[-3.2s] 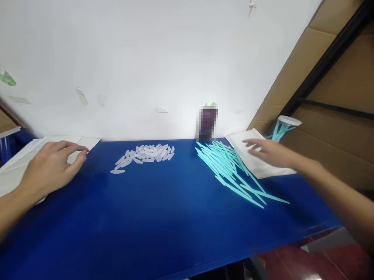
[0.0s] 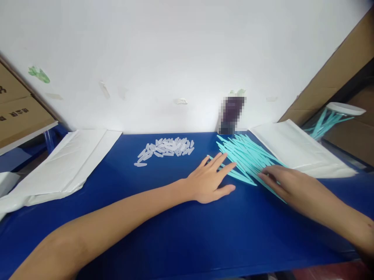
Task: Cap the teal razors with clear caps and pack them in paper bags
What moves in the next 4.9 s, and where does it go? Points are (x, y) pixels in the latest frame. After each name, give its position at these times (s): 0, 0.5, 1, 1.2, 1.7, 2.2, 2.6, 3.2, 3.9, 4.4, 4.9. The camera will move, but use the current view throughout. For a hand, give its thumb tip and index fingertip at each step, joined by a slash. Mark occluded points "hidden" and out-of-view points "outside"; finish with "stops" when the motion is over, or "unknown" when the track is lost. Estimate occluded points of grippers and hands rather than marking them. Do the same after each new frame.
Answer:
small bunch of teal razors: hidden hidden hidden hidden (221, 155) (185, 187) (193, 189) (195, 189) (196, 188) (194, 190) (193, 190)
left hand: (237, 189)/(238, 165) (231, 185)/(229, 176) (231, 184)/(232, 172) (229, 184)/(233, 170) (198, 183)/(202, 185) (172, 179)/(180, 175) (175, 179)/(175, 180) (184, 194)/(192, 170) (184, 190)/(192, 167) (186, 193)/(193, 167) (182, 187)/(192, 170)
right hand: (257, 179)/(262, 184) (254, 165)/(258, 165) (271, 166)/(277, 172) (256, 149)/(258, 149) (223, 165)/(224, 164) (197, 194)/(186, 190) (205, 190)/(191, 183) (206, 193)/(192, 179) (209, 198)/(193, 186) (204, 210)/(186, 191) (204, 211)/(186, 203)

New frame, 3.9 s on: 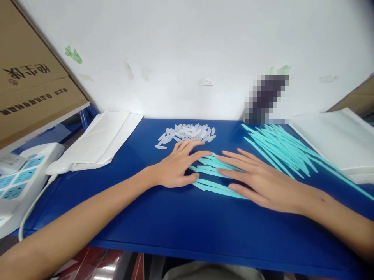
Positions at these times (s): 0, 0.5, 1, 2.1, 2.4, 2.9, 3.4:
small bunch of teal razors: (216, 176) (214, 177) (213, 177) (212, 177) (212, 177) (212, 182) (213, 180)
left hand: (203, 176)/(213, 154) (205, 178)/(214, 154) (201, 173)/(213, 157) (198, 163)/(208, 151) (192, 160)/(199, 163) (196, 163)/(207, 158) (197, 161)/(206, 152)
right hand: (229, 187)/(212, 173) (224, 198)/(206, 177) (224, 198)/(205, 189) (224, 195)/(211, 184) (223, 189)/(213, 177) (224, 184)/(215, 172) (226, 181)/(217, 171)

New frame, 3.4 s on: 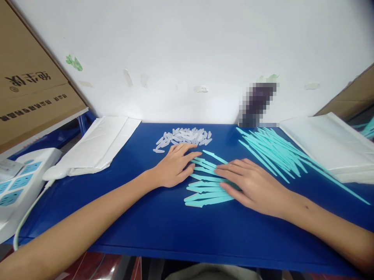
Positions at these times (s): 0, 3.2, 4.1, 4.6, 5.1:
left hand: (194, 164)/(203, 156) (211, 208)/(228, 207) (193, 175)/(200, 167) (194, 177)/(202, 160) (160, 147)/(162, 149)
right hand: (222, 183)/(214, 173) (221, 192)/(209, 171) (219, 193)/(208, 178) (220, 188)/(206, 169) (225, 186)/(208, 171)

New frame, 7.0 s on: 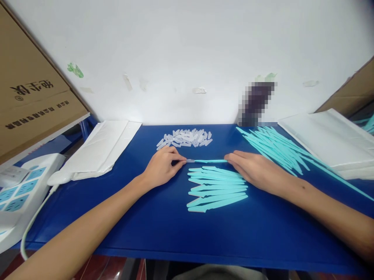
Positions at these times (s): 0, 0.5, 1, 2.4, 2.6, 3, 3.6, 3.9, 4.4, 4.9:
teal razor: (224, 171) (224, 171) (224, 172) (218, 163) (221, 162) (216, 164) stops
teal razor: hidden hidden hidden (213, 171) (213, 171) (213, 171) (213, 171) (214, 170) (220, 167) (219, 164)
clear plastic cap: (190, 161) (202, 155) stops
clear plastic cap: hidden hidden (182, 156) (194, 164) (194, 163) (197, 164) (204, 160) stops
clear plastic cap: hidden hidden hidden hidden hidden hidden hidden (183, 158) (182, 160) (196, 166)
left hand: (184, 161)/(187, 161) (181, 155)/(182, 146) (180, 157)/(184, 156) (189, 163)/(193, 163) (189, 162)/(193, 163) (189, 163)/(194, 163) (190, 160)/(193, 149) (181, 158)/(187, 157) (179, 162)/(186, 160) (192, 166)/(193, 168)
right hand: (233, 163)/(225, 165) (229, 163)/(222, 160) (237, 175)/(231, 173) (235, 163)/(227, 163) (238, 161)/(230, 160) (234, 164)/(226, 164) (232, 171)/(226, 170) (234, 170)/(229, 173) (239, 165)/(237, 167) (241, 166)/(231, 166)

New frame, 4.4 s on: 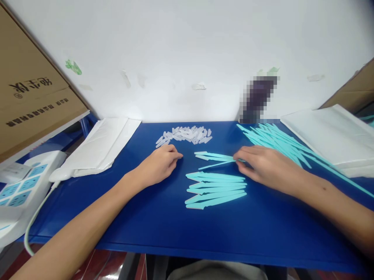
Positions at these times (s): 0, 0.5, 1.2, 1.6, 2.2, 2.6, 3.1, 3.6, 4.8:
teal razor: (219, 164) (218, 162) (213, 164) (211, 162) (213, 163) (211, 164) (211, 162) stops
clear plastic cap: (181, 157) (194, 163) (196, 165) (196, 161) (198, 163) (196, 163) (196, 162) (199, 159) (199, 159)
clear plastic cap: hidden hidden hidden hidden hidden hidden hidden (158, 143) (194, 169)
left hand: (178, 160)/(185, 157) (191, 163)/(192, 165) (192, 163)/(195, 166) (182, 154)/(180, 154) (191, 162)/(194, 163) (192, 162)/(194, 166) (192, 161)/(193, 162) (159, 139)/(152, 150) (188, 167)/(194, 168)
right hand: (238, 162)/(236, 165) (240, 163)/(231, 163) (235, 166)/(224, 167) (235, 165)/(224, 163) (231, 167)/(220, 164) (230, 170)/(217, 166) (231, 167)/(218, 163) (229, 179)/(221, 178) (236, 166)/(233, 168)

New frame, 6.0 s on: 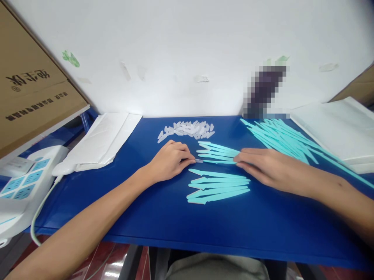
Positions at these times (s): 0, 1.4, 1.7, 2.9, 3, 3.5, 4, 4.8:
teal razor: (213, 174) (214, 171) (218, 171) (219, 167) stops
teal razor: hidden hidden hidden (217, 180) (217, 180) (217, 180) (217, 180) (222, 172)
clear plastic cap: hidden (166, 139) (190, 160) (199, 167) (200, 167) (203, 163) (203, 167) (203, 167)
left hand: (195, 160)/(195, 162) (165, 142)/(166, 144) (184, 160)/(187, 161) (196, 168)/(194, 170) (197, 167)/(196, 170) (180, 143)/(177, 149) (158, 137)/(162, 137) (183, 154)/(186, 155)
right hand: (239, 165)/(237, 170) (236, 173)/(230, 174) (238, 166)/(238, 171) (241, 169)/(237, 171) (239, 170)/(234, 173) (234, 167)/(228, 165) (235, 180)/(227, 182) (238, 173)/(232, 174)

